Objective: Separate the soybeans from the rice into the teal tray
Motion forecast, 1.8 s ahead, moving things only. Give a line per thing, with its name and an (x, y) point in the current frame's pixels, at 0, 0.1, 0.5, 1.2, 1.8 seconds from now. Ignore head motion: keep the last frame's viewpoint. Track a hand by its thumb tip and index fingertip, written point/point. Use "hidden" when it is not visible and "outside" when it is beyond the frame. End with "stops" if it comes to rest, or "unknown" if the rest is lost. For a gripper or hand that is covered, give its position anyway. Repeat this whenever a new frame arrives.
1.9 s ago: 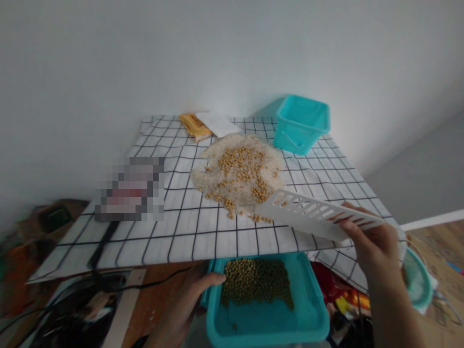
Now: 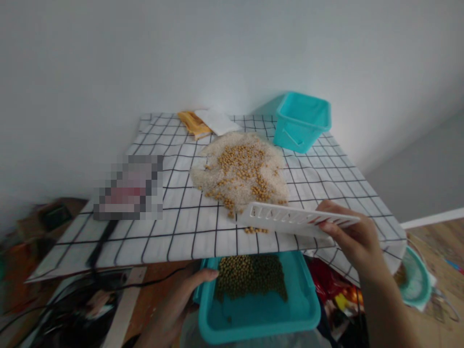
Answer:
white slotted plastic scraper: (299, 220) (298, 224) (313, 228) (290, 196) (271, 172)
right hand: (318, 223)/(312, 229) (319, 227)/(313, 235) (332, 229)/(327, 237) (306, 202)/(302, 206) (287, 175)/(284, 177)

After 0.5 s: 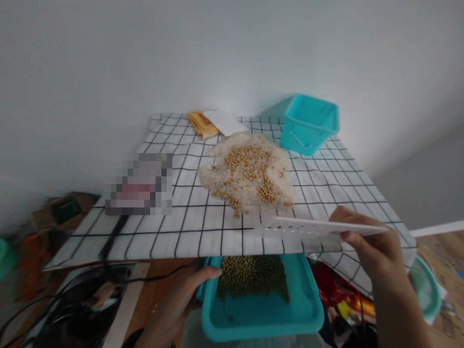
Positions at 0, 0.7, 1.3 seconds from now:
white slotted plastic scraper: (319, 231) (296, 198) (277, 174)
left hand: (218, 271)/(219, 270) (221, 271)/(224, 259) (223, 272)/(226, 263)
right hand: (339, 233)/(334, 241) (313, 204)/(308, 208) (293, 177)/(290, 179)

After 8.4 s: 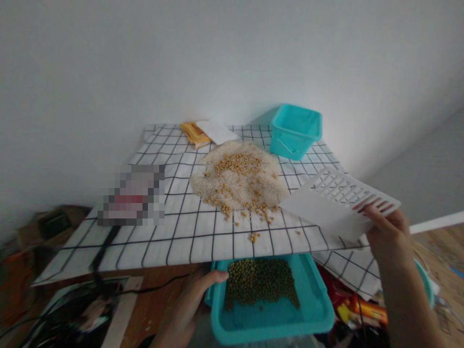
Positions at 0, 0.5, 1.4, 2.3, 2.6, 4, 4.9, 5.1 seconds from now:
white slotted plastic scraper: (338, 205) (372, 226) (303, 222) (306, 230) (302, 227) (306, 228) stops
right hand: (362, 206)/(361, 209) (395, 227)/(407, 243) (326, 219)/(327, 225) (327, 224)/(331, 232) (324, 222)/(328, 231) (323, 220)/(327, 229) (323, 223)/(332, 231) (323, 223)/(332, 232)

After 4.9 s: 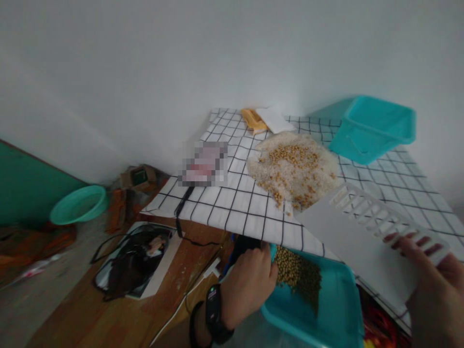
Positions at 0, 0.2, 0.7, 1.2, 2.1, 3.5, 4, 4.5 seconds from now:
white slotted plastic scraper: (370, 241) (369, 240) (364, 232) (356, 223) (416, 240) (391, 241) (387, 238) (392, 242)
shallow teal tray: (312, 298) (311, 299) (302, 293) (289, 279) (298, 283) hidden (296, 286) (295, 286)
left hand: (269, 263)/(268, 258) (267, 265)/(268, 267) (254, 265)/(256, 266) (246, 245)/(247, 256) (263, 250)/(263, 252) unknown
right hand: (394, 241)/(405, 254) (394, 241)/(405, 255) (394, 233)/(406, 252) (385, 227)/(397, 242) outside (435, 247)/(437, 260) (429, 246)/(433, 257) (439, 249)/(439, 262)

